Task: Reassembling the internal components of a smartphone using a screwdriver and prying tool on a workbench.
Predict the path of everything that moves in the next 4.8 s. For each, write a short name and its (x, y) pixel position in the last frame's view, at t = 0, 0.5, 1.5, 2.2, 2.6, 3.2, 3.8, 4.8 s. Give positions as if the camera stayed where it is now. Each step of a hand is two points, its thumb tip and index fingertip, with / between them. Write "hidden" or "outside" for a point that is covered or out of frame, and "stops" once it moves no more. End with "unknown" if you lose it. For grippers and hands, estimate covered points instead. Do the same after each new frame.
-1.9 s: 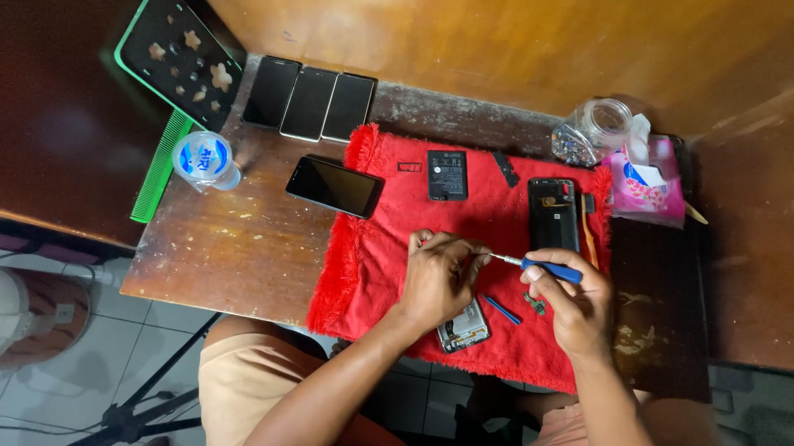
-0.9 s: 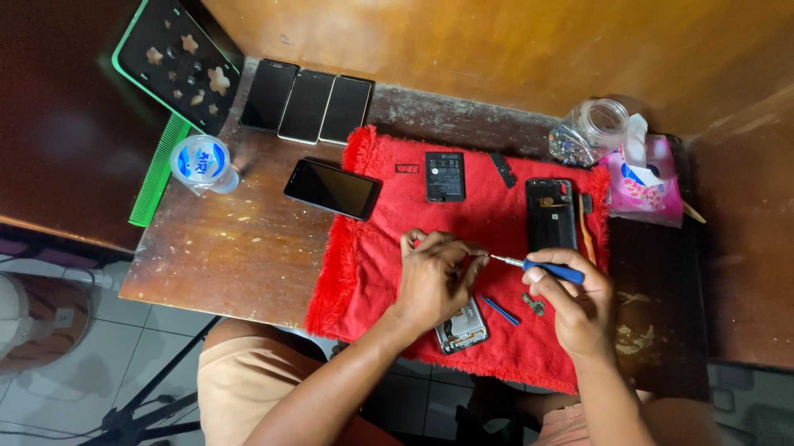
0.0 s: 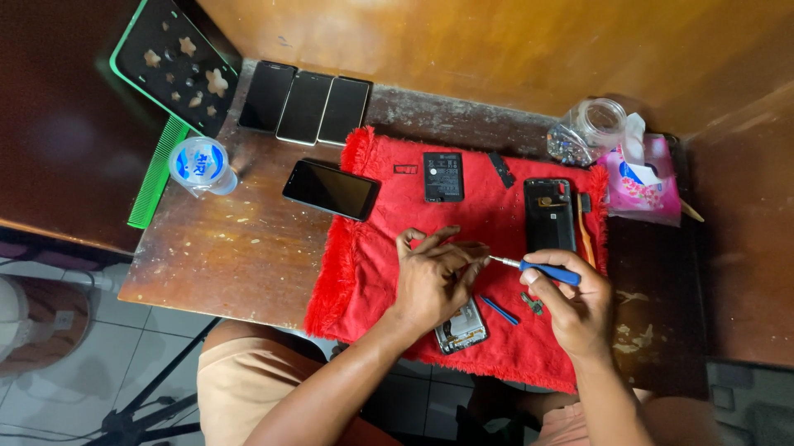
blue-handled screwdriver: (535, 268) (532, 274) (539, 267) (532, 269) (503, 270) (515, 261) (523, 265) (503, 288)
left hand: (484, 261)/(470, 278) (483, 265)/(477, 277) (468, 236)/(464, 225) (449, 241)/(456, 230) (403, 225)/(407, 216) (435, 240)/(431, 237) (424, 248)/(431, 239) (451, 271)/(462, 259)
right hand: (529, 273)/(530, 262) (519, 278)/(525, 263) (527, 269)/(538, 259) (517, 272)/(519, 258) (493, 276)/(493, 260) (509, 267)/(507, 256) (520, 268)/(517, 257) (500, 294)/(496, 284)

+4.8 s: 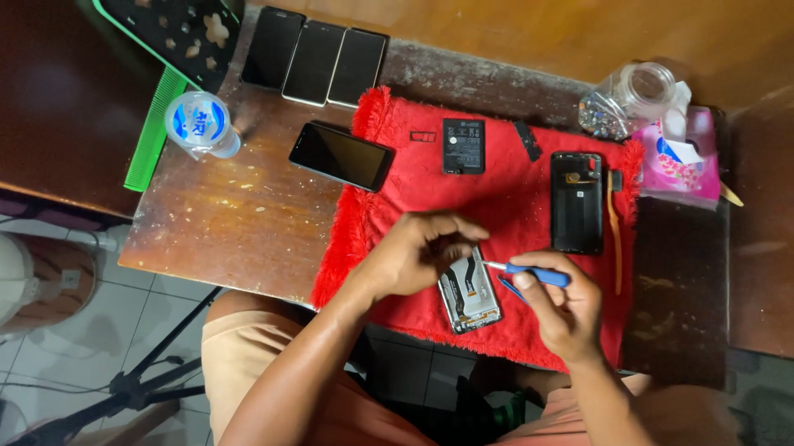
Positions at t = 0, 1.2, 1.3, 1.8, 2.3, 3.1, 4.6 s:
blue-handled screwdriver: (526, 271) (564, 305) (564, 305) (564, 306) (563, 307) (601, 274) (518, 278)
left hand: (474, 252)/(486, 240) (498, 268)/(503, 257) (498, 267)/(506, 258) (501, 271)/(507, 262) (504, 273)/(507, 263) (466, 255)/(436, 214) (483, 259)/(477, 243)
right hand: (522, 278)/(519, 267) (560, 315)/(561, 288) (561, 314)/(561, 290) (558, 315)/(558, 290) (555, 315)/(558, 292) (599, 286)/(600, 264) (508, 284)/(512, 266)

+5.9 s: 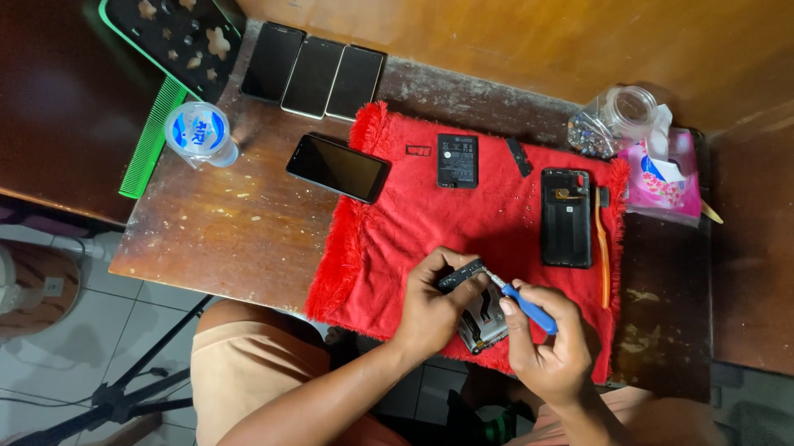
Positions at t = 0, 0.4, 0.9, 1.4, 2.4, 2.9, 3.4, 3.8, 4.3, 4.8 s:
left hand: (485, 277)/(475, 269) (485, 276)/(474, 277) (484, 276)/(474, 280) (484, 278)/(472, 281) (486, 280)/(475, 281) (487, 280)/(476, 281) (487, 281)/(476, 282) (485, 279)/(473, 280) (486, 281)/(476, 283) (488, 283)/(477, 286)
right hand: (507, 304)/(524, 290) (502, 303)/(526, 290) (504, 307)/(531, 289) (511, 311)/(541, 279) (507, 315)/(539, 278) (517, 315)/(516, 297) (516, 310)/(520, 296) (509, 310)/(528, 286) (510, 309)/(531, 281) (515, 308)/(532, 303)

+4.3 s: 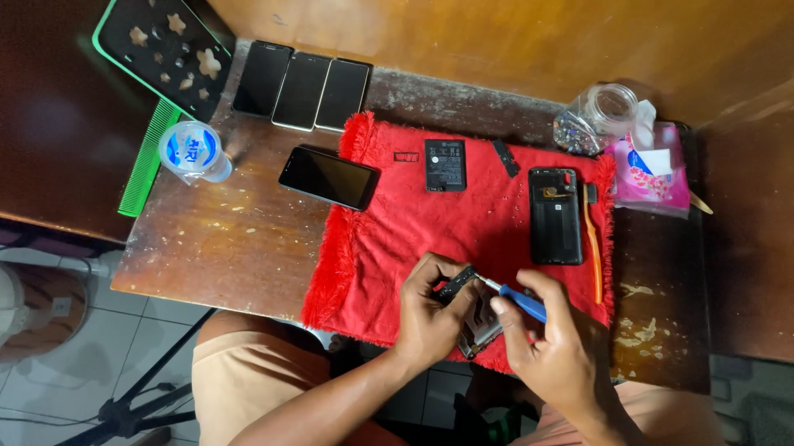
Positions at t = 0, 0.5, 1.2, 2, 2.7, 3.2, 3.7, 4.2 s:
blue-handled screwdriver: (514, 296) (512, 301) (511, 306) (592, 273) (528, 284) (573, 274) (531, 283) (623, 266)
opened phone frame with flex cables: (474, 312) (476, 313) (476, 316) (469, 309) (475, 324) (468, 311) (472, 336) (459, 314)
left hand: (475, 279)/(465, 281) (476, 281)/(466, 285) (477, 283)/(468, 290) (463, 269)/(457, 252) (491, 292)/(483, 267) (459, 269)/(462, 253) (482, 294)/(480, 270) (447, 270)/(453, 258)
right hand: (499, 305)/(519, 278) (503, 305)/(520, 298) (507, 309)/(512, 297) (602, 270)/(605, 266) (494, 278)/(495, 287) (542, 257)/(541, 237) (493, 282)/(495, 290) (599, 248)/(593, 260)

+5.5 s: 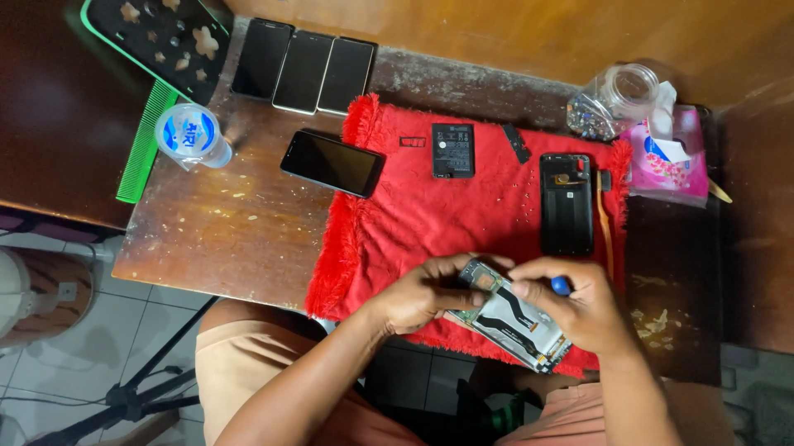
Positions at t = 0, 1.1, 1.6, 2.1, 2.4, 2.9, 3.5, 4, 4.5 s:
blue-handled screwdriver: (560, 286) (615, 208) (559, 220) (567, 222) (544, 261) (526, 269) (525, 276) stops
opened phone frame with flex cables: (509, 316) (444, 274) (441, 268) (446, 267) (460, 273) (462, 278) stops
left hand: (495, 301)/(507, 272) (432, 267)/(437, 237) (436, 257)/(433, 232) (441, 254)/(444, 228) (472, 274)/(470, 258) (473, 267)/(475, 256) (473, 267)/(476, 259) (473, 268)/(477, 259) (475, 270)/(479, 264)
right hand: (516, 285)/(504, 286) (621, 206)/(614, 199) (558, 214)/(554, 208) (570, 220)/(563, 211) (555, 272)/(544, 252) (537, 282)/(526, 261) (531, 288)/(524, 266) stops

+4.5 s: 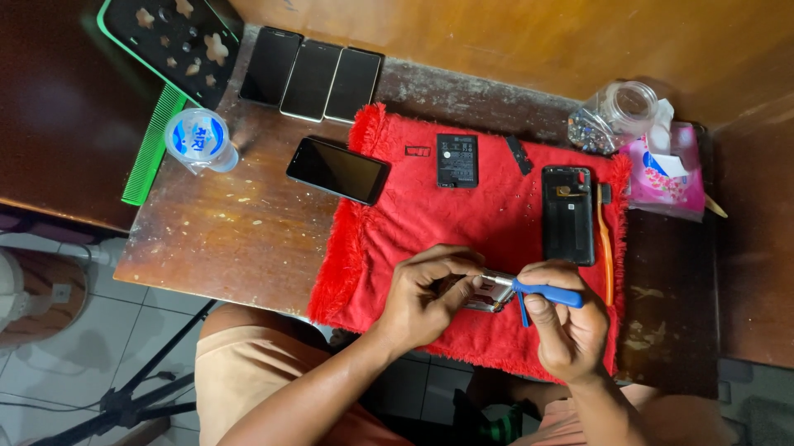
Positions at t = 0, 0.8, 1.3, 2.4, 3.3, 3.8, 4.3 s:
blue-handled screwdriver: (528, 289) (530, 293) (531, 289) (539, 303) (553, 309) (540, 302) (535, 302)
opened phone frame with flex cables: (470, 287) (471, 289) (471, 289) (509, 277) (522, 284) stops
left hand: (481, 278)/(484, 272) (480, 285)/(490, 282) (481, 285)/(491, 281) (440, 274)/(473, 246) (468, 289)/(501, 244) (469, 293)/(501, 247) (472, 295)/(502, 249)
right hand: (534, 299)/(526, 280) (535, 301)/(525, 283) (533, 298)/(527, 281) (542, 315)/(537, 293) (548, 319)/(552, 294) (539, 309)/(540, 289) (534, 310)/(537, 289)

